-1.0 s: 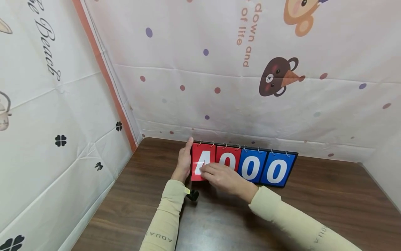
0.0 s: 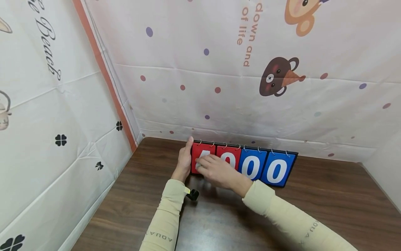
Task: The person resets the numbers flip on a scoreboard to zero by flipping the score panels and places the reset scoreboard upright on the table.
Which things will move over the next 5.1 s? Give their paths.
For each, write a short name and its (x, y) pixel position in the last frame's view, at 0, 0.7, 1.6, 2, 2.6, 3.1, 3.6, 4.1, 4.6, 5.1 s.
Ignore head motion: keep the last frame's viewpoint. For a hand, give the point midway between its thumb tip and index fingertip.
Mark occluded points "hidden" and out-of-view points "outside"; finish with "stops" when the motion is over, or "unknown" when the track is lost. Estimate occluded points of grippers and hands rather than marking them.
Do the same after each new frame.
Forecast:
red flip card numbered 3, with 4 on the back: hidden hidden hidden hidden (202, 132) (204, 122) (201, 155) (203, 162) stops
right hand: (201, 173) (206, 134) unknown

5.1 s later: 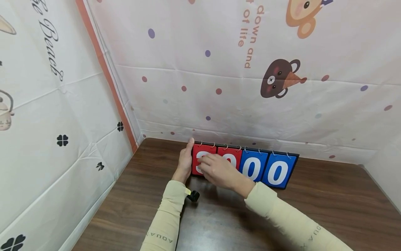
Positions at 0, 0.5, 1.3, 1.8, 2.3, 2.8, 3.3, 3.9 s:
red flip card numbered 2, with 3 on the back: hidden hidden hidden (208, 138) (205, 123) (202, 140) (202, 163) (203, 161)
right hand: (201, 172) (203, 136) unknown

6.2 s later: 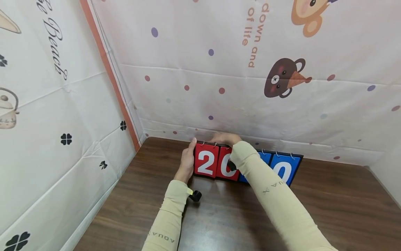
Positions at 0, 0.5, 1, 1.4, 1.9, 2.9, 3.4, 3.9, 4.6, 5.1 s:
red flip card numbered 1, with 2 on the back: hidden (209, 124) (205, 136) (206, 161) stops
right hand: (208, 143) (209, 117) (205, 132) (204, 182) (206, 182) (210, 138) unknown

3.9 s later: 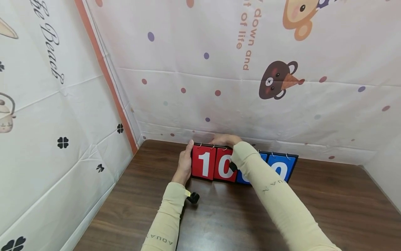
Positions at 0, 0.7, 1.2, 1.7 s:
right hand: (209, 144) (210, 117) (211, 113) unknown

